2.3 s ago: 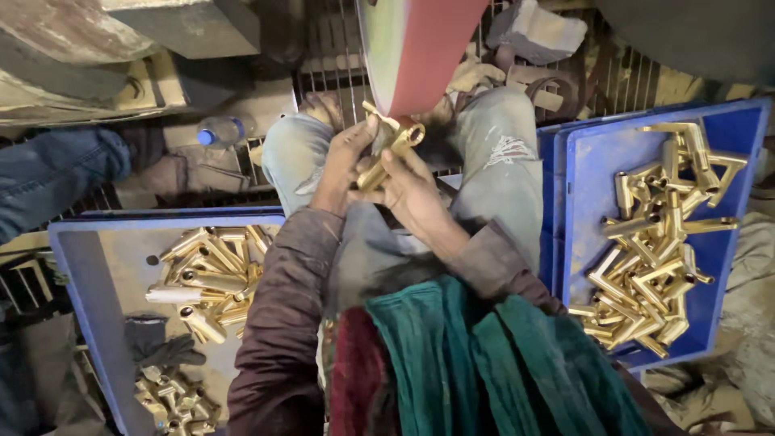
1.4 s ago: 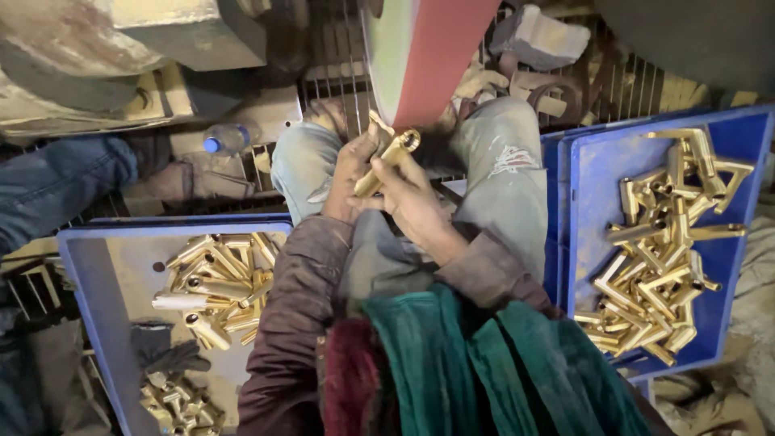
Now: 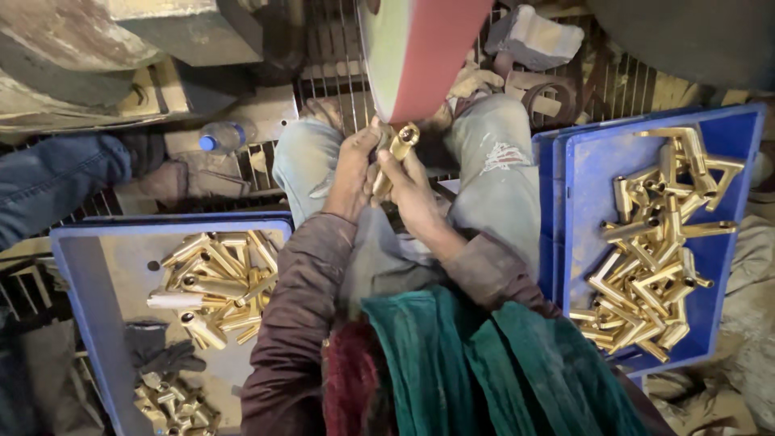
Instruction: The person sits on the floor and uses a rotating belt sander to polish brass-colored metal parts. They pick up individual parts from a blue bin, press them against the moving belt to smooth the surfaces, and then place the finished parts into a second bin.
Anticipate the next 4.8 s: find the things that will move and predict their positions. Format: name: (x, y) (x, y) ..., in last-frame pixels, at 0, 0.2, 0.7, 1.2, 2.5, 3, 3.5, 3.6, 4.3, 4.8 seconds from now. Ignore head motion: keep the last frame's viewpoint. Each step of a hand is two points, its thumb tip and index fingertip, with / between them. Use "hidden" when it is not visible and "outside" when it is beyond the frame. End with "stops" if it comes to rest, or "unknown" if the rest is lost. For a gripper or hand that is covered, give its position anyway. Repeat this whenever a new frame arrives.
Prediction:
brass faucet body with side spout: (396, 145) (397, 146) (398, 142) (398, 145) (409, 145) (408, 142) (413, 148) (410, 145) (414, 152) (420, 151)
left hand: (373, 121)/(390, 139) (373, 118)/(390, 138) (369, 124)/(390, 141) (373, 130)/(388, 143) (379, 134)/(396, 131) (381, 129)/(393, 131) (380, 141)/(396, 139) (381, 138)/(393, 139) (385, 146)/(401, 142) (395, 145)/(408, 142)
right hand: (386, 156)/(379, 142) (384, 147)/(380, 144) (385, 160)/(379, 148) (388, 158)/(382, 151) (406, 161)/(408, 148) (406, 154)/(415, 146) (411, 159)/(429, 149) (408, 156)/(421, 146) (421, 162)/(423, 145) (428, 158)/(430, 141)

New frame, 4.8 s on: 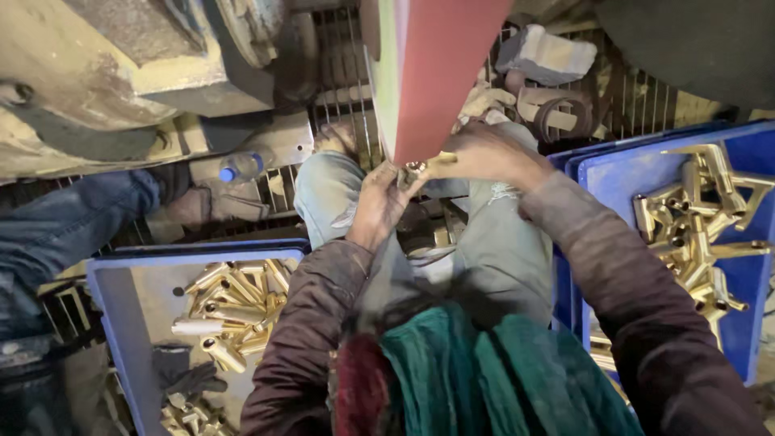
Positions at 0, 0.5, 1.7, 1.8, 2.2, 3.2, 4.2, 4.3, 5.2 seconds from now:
brass faucet body with side spout: (418, 166) (422, 195) (405, 292) (405, 287) (407, 259) (406, 245) (395, 160) (398, 162) (392, 268)
left hand: (393, 160)/(407, 156) (392, 179)/(405, 174) (373, 230)/(386, 201) (374, 229)/(386, 199) (371, 221)/(378, 190) (348, 209)/(357, 199) (342, 138)/(354, 154) (342, 137)/(354, 155) (337, 207)/(351, 191)
right hand: (426, 174)/(428, 156) (447, 206)/(450, 186) (447, 262)/(443, 242) (444, 256)/(439, 236) (432, 237)/(435, 213) (431, 228)/(432, 196) (420, 158)/(422, 135) (422, 165)/(419, 151) (443, 230)/(429, 202)

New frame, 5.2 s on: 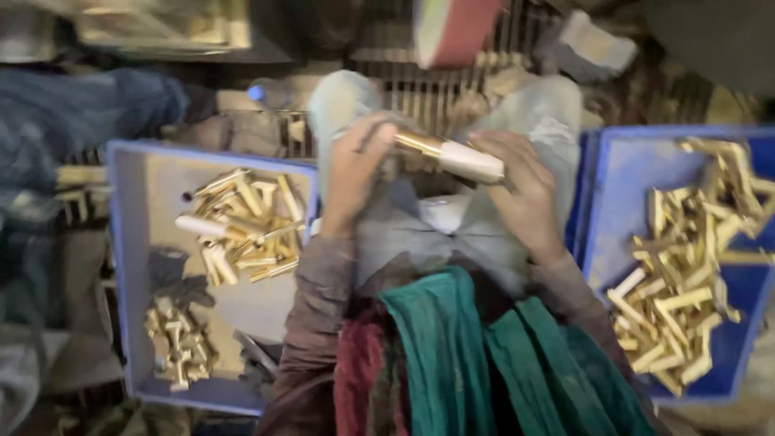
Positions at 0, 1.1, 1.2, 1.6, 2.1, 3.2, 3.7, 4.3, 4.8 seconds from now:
brass faucet body with side spout: (460, 157) (211, 212) (225, 192) stops
left hand: (390, 130)/(404, 123) (221, 251)/(221, 251) (226, 251)/(231, 252) (342, 128)/(340, 116) (425, 131)/(415, 119) (444, 128)/(432, 115) (441, 128)/(429, 117) (456, 125)/(448, 118) (469, 142)/(476, 134)
right hand: (487, 178)/(483, 142) (432, 184)/(427, 172) (431, 185)/(426, 172) (485, 162)/(479, 149) (630, 265)/(637, 263) (537, 206)/(545, 211) (577, 195)/(581, 201) (560, 149)/(561, 155) (546, 136)/(530, 136)

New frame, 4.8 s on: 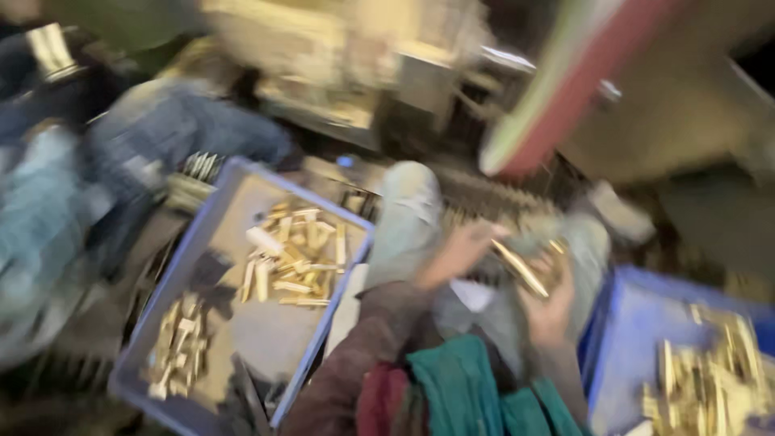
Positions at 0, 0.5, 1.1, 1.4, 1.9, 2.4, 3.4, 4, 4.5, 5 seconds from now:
brass faucet body with side spout: (523, 269) (508, 265) (495, 243) (505, 218) (503, 199) (499, 198) (497, 225) (503, 197) (489, 197) (500, 213)
left hand: (499, 236)/(507, 232) (477, 236)/(477, 238) (465, 227)/(467, 218) (468, 203)/(472, 199) (471, 170)/(472, 185) (473, 167)/(475, 181) (463, 193)/(466, 205) (471, 175)/(473, 186) (466, 166)/(467, 183) (468, 181)/(467, 201)
right hand: (566, 256)/(552, 253) (546, 261)/(521, 254) (509, 264)/(517, 245) (524, 238)/(530, 218) (528, 217)/(529, 202) (520, 206)/(525, 200) (516, 241)/(520, 226) (523, 211)/(527, 203) (514, 207)/(515, 200) (525, 232)/(529, 208)

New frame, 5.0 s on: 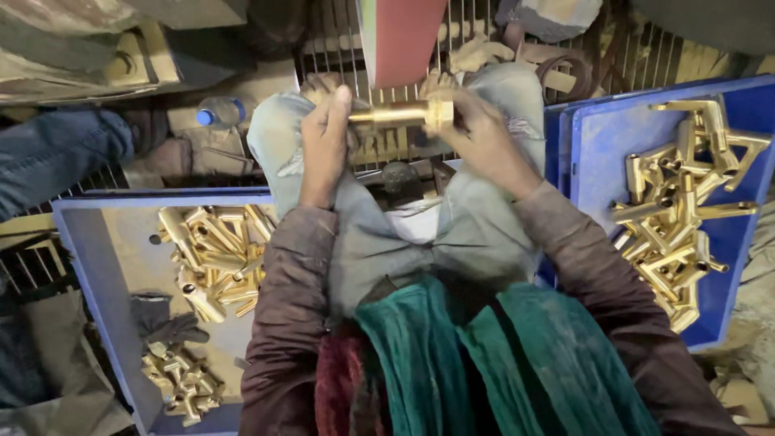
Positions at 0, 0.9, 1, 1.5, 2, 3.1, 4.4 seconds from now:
left hand: (341, 93)/(356, 116) (344, 75)/(359, 110) (343, 78)/(358, 111) (343, 75)/(358, 109) (338, 69)/(353, 104) (338, 83)/(361, 112) (346, 72)/(362, 105)
right hand: (438, 126)/(430, 92) (429, 88)/(422, 100) (429, 91)/(423, 103) (438, 110)/(436, 81) (427, 94)/(428, 93) (430, 98)/(422, 103) (433, 97)/(430, 87)

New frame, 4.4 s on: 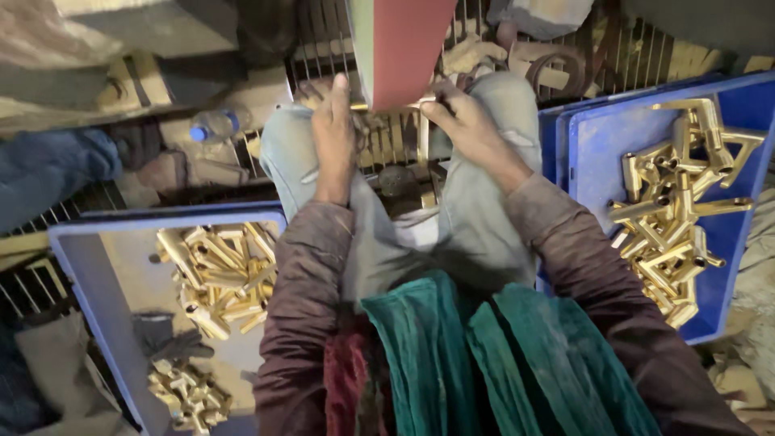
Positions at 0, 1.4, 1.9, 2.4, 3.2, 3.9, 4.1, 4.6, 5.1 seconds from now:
brass faucet body with side spout: (397, 107) (379, 114) (421, 156) (411, 147) (406, 100) (428, 129) (433, 133) (412, 157) (384, 129)
left hand: (337, 80)/(354, 112) (335, 101)/(341, 112) (351, 145)/(363, 146) (379, 168)/(378, 139) (374, 112)/(381, 106) (407, 171)/(396, 136) (416, 203)/(415, 168) (372, 155)/(385, 157) (358, 111)/(383, 119)
right hand: (425, 102)/(422, 92) (412, 107)/(400, 112) (423, 162)/(421, 130) (428, 168)/(426, 123) (444, 86)/(438, 87) (464, 141)/(460, 117) (419, 179)/(414, 173) (409, 205)/(394, 197) (378, 163)/(359, 152)

